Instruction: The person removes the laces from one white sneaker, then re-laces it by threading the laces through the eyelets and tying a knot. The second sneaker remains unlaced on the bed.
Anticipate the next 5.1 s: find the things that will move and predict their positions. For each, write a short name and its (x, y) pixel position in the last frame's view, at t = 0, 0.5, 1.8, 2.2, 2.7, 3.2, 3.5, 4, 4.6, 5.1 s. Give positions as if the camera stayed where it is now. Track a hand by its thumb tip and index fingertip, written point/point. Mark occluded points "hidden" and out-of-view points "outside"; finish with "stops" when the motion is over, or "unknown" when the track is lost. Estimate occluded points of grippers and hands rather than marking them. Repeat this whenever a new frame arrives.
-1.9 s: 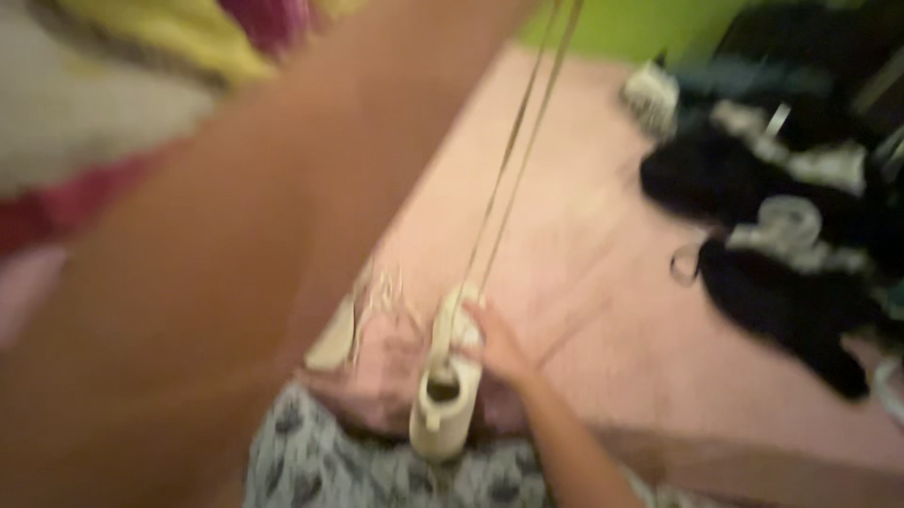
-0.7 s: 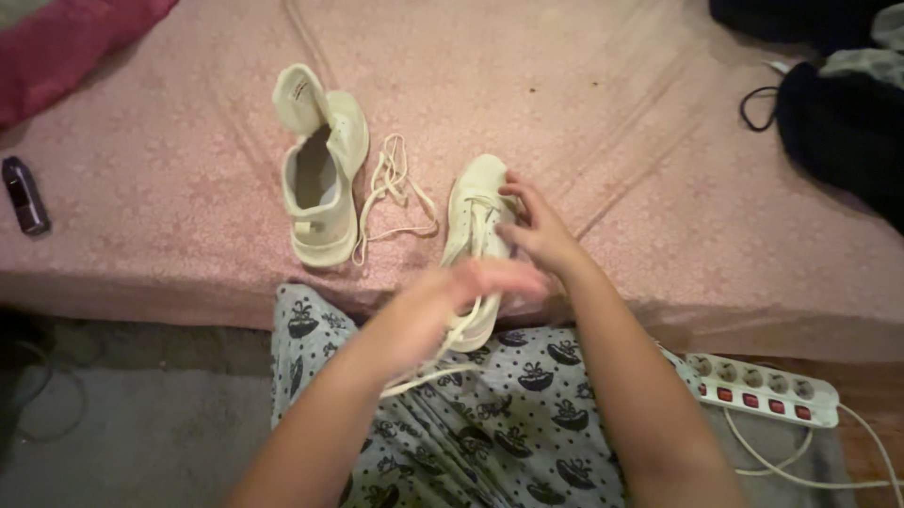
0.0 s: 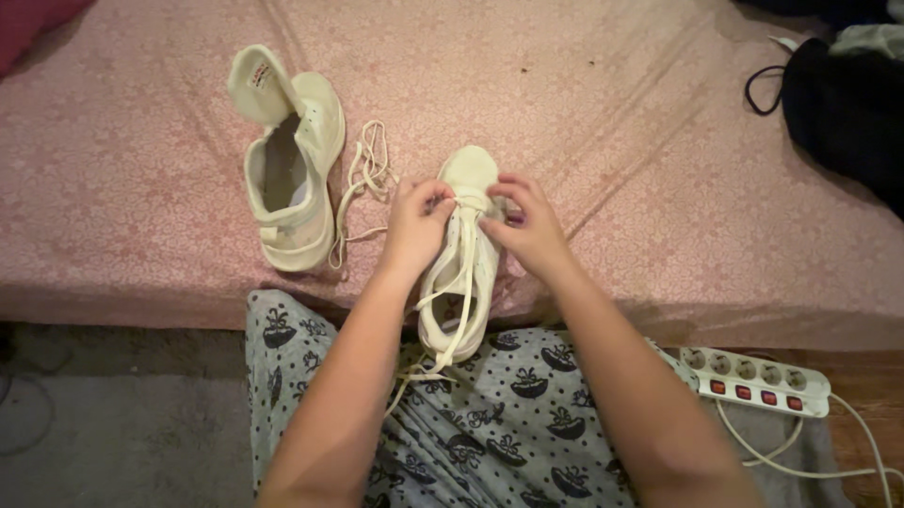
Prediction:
white shoelace: (459, 296) (476, 294) (475, 279) (476, 280) (493, 291) (495, 295) (498, 294) (494, 296) (521, 254) (492, 260)
left hand: (451, 206)/(448, 199) (454, 220)/(451, 210) (440, 235)/(439, 222) (450, 225)/(435, 213) (463, 276)/(443, 257) (441, 296)/(454, 268) (439, 289)/(453, 261) (456, 305)/(465, 291) (466, 278)/(435, 223) (433, 261)/(425, 243)
right hand: (484, 224)/(493, 191) (497, 222)/(504, 187) (492, 227)/(499, 210) (493, 229)/(499, 214) (479, 265)/(486, 258) (481, 264)/(484, 255) (480, 264)/(481, 255) (479, 281)/(482, 276) (540, 266)/(531, 273) (480, 264)/(505, 249)

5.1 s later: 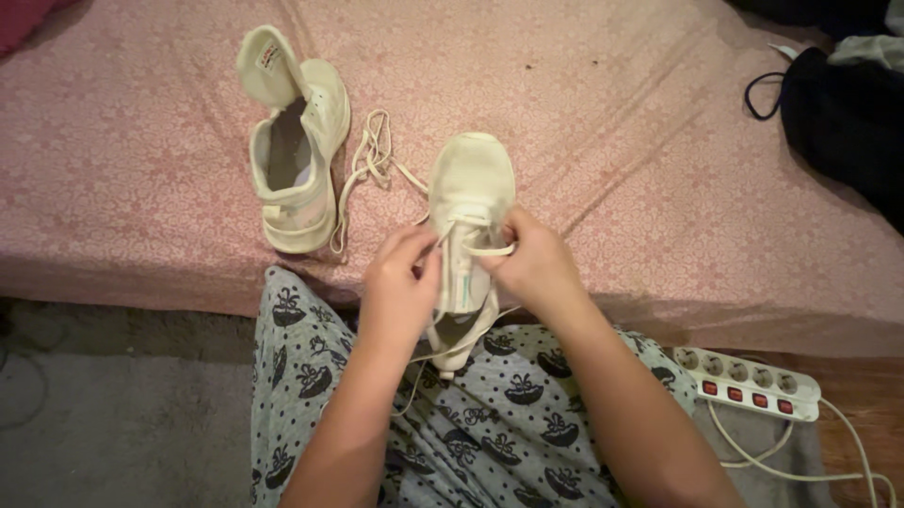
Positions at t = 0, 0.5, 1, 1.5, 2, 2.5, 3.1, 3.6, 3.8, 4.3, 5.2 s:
white sneaker: (468, 247) (465, 254) (467, 251) (466, 249) (465, 248) (471, 242) (446, 247) (452, 239) (451, 237) (448, 247) (444, 243)
white shoelace: (497, 254) (504, 262) (493, 256) (489, 257) (506, 259) (513, 275) (546, 198) (484, 244) (472, 275) (399, 281) (397, 254)
left hand: (437, 254)/(429, 235) (416, 248)/(412, 247) (453, 262)/(440, 258) (459, 263)/(440, 237) (424, 242)/(422, 236) (490, 287)/(492, 245) (391, 231)/(386, 231) (456, 280)/(454, 237) (489, 294)/(485, 266) (311, 211)/(317, 197) (404, 249)/(402, 240)
right hand: (483, 258)/(509, 244) (507, 249)/(514, 250) (485, 225)/(488, 209) (473, 238)/(501, 222) (501, 245)/(513, 242) (528, 292)/(521, 293) (792, 179)/(760, 214) (529, 279)/(528, 281) (494, 294)/(487, 283) (460, 262)/(466, 238) (437, 264)/(437, 240)

